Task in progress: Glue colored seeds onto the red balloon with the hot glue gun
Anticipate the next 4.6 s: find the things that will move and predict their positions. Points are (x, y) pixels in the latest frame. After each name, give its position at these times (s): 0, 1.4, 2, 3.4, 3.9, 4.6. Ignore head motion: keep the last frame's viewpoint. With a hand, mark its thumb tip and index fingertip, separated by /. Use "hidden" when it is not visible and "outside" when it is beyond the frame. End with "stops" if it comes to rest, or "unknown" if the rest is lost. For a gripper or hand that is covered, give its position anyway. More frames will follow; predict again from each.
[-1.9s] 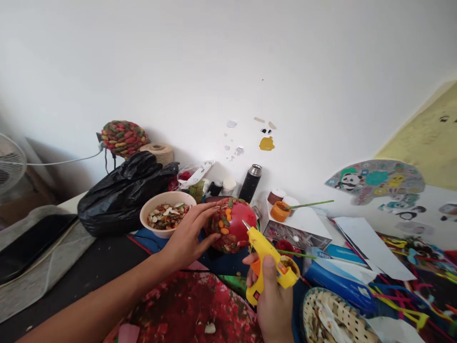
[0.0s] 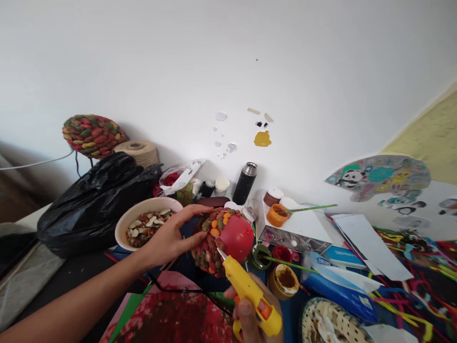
yellow hot glue gun: (248, 292) (238, 301) (227, 308) (241, 296) (243, 296) (259, 294)
pale flat seed: hidden hidden hidden (210, 301) (214, 303) outside
left hand: (206, 231)/(212, 211) (145, 220)/(150, 222) (156, 225)/(161, 226) (222, 316)/(211, 289) (215, 316)/(215, 301) outside
right hand: (241, 297)/(220, 300) (226, 312)/(214, 312) (215, 326)/(208, 323) (219, 296)/(213, 293) (221, 295)/(216, 290) (267, 303)/(227, 302)

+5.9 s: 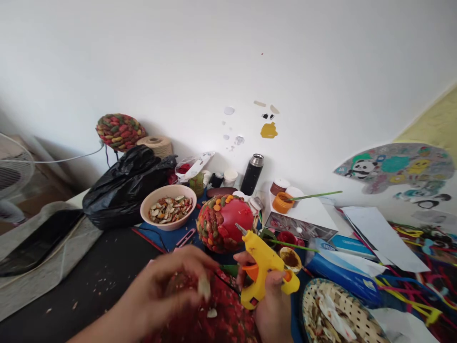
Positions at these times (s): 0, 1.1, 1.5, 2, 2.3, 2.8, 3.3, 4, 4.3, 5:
yellow hot glue gun: (266, 261) (239, 268) stops
pale flat seed: (204, 288) (206, 233) (207, 238) stops
left hand: (208, 293)/(209, 287) (204, 237)/(205, 230) (205, 240)/(208, 235) stops
right hand: (281, 275)/(237, 263) (232, 273)/(221, 285) (232, 271)/(224, 286) (227, 275)/(221, 283) (227, 275)/(223, 282) (227, 275)/(223, 282) (228, 271)/(223, 287) (230, 268)/(225, 289) (228, 267)/(224, 287) (225, 274)/(225, 280)

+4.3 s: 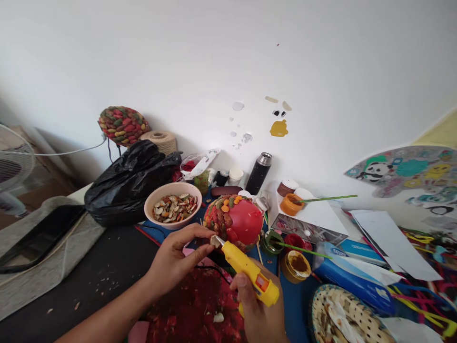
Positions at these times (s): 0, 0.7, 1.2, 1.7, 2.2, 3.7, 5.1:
left hand: (213, 244)/(216, 238) (212, 243)/(215, 238) (212, 242)/(214, 236) (211, 242)/(213, 235) (212, 242)/(212, 237) (210, 240)/(210, 234) (209, 238)/(207, 232)

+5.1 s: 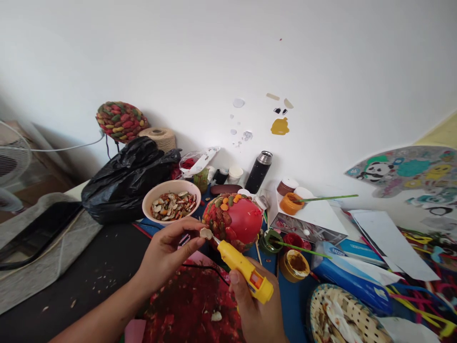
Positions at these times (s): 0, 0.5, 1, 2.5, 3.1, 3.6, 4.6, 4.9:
yellow hot glue gun: (242, 269) (241, 270) (241, 269) (260, 264) (274, 261) (274, 263) (261, 263) (263, 264)
pale flat seed: (206, 233) (206, 231) (205, 231) (85, 160) hidden hidden hidden hidden
left hand: (207, 236)/(206, 230) (206, 236)/(205, 229) (206, 237)/(204, 230) (108, 163)/(90, 171) (223, 208)/(229, 207) (229, 206)/(237, 209) (232, 213)/(238, 212) (224, 213)/(235, 214)
right hand: (232, 267)/(227, 286) (230, 268)/(224, 287) (232, 268)/(227, 290) (255, 261)/(237, 278) (275, 256)/(248, 269) (277, 258)/(247, 270) (260, 258)/(238, 274) (262, 258)/(238, 273)

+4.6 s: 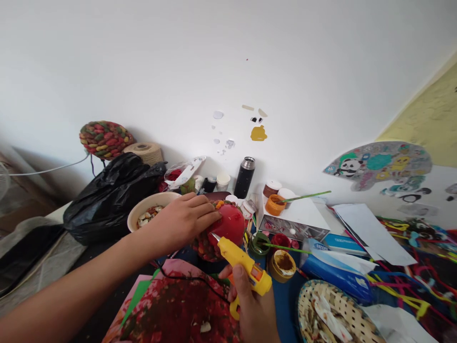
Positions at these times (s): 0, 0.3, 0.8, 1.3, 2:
left hand: (214, 220)/(220, 218) (207, 220)/(218, 221) (212, 220)/(219, 221) (214, 222)/(221, 222) (176, 215)/(183, 211)

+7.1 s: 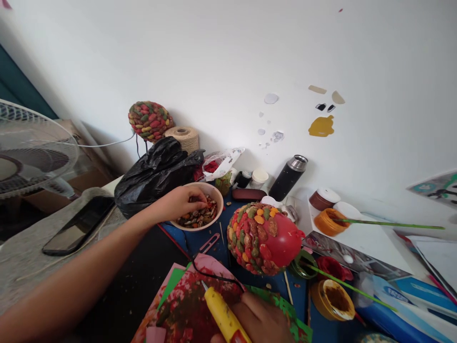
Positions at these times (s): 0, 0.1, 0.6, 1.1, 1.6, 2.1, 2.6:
orange painted seed: (207, 203) (206, 203) (206, 214) (205, 218) (208, 232) (206, 241) (202, 236)
left hand: (208, 204)/(206, 207) (207, 203)/(204, 206) (210, 213)/(203, 215) (214, 216)/(205, 216) (206, 227)/(204, 231) (207, 244)/(209, 232) (204, 240)/(203, 232)

